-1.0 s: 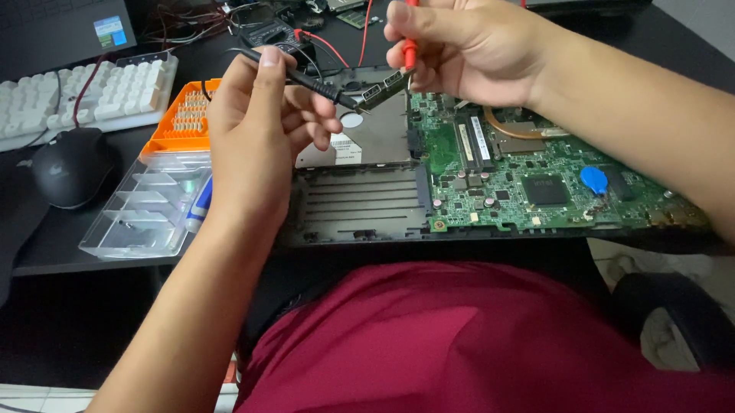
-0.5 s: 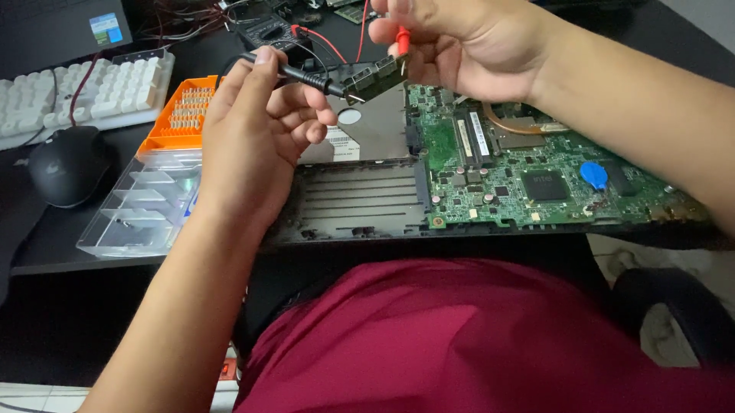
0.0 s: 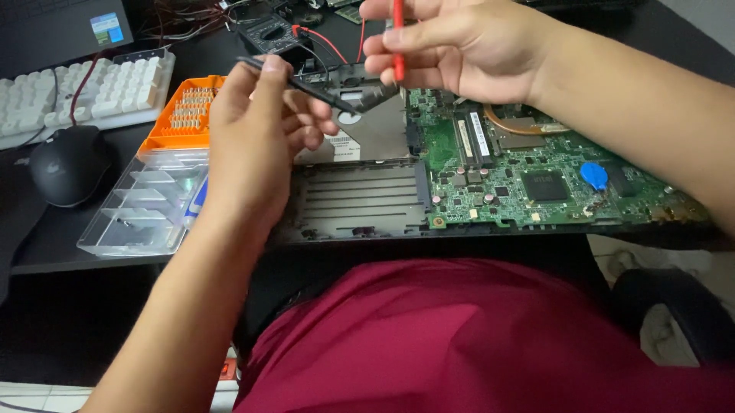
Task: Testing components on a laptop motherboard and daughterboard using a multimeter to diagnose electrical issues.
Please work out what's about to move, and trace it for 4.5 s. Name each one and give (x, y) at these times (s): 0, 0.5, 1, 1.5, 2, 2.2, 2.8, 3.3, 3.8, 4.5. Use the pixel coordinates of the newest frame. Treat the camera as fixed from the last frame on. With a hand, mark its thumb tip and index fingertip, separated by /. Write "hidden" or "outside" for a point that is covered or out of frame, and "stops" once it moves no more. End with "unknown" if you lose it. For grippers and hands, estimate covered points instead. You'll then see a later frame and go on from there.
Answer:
black multimeter probe: (303, 86) (315, 102) (316, 87) (323, 94) (324, 96) (317, 91) (312, 92) (317, 95) (325, 95) (319, 97)
red multimeter probe: (399, 37) (397, 49) stops
small USB daughterboard: (377, 95) (362, 134) (362, 134) (362, 134) (362, 134) (362, 134) (362, 134) (362, 136) (371, 138) (373, 138)
left hand: (275, 60)/(286, 75) (298, 69)/(300, 82) (300, 61)/(300, 70) (312, 70)/(313, 83) (311, 71)/(311, 83) (305, 68)/(306, 78) (298, 68)/(298, 74) (305, 70)/(305, 81) (317, 71)/(317, 84) (308, 71)/(309, 84)
right hand: (386, 36)/(364, 16) (377, 80)/(369, 78) (372, 71)/(372, 70) (373, 85)/(370, 83) (374, 84)/(373, 83) (372, 81)/(370, 75) (372, 85)/(372, 86) (371, 86)/(373, 85) (370, 87)/(371, 84) (372, 83)/(376, 80)

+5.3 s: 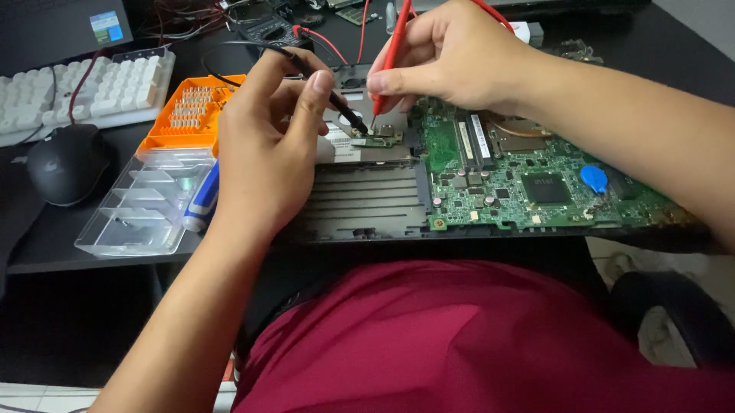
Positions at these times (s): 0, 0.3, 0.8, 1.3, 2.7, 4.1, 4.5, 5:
left hand: (324, 76)/(326, 82) (324, 76)/(324, 81) (323, 77)/(324, 85) (321, 77)/(322, 82) (338, 84)/(331, 85) (341, 91)/(330, 89) stops

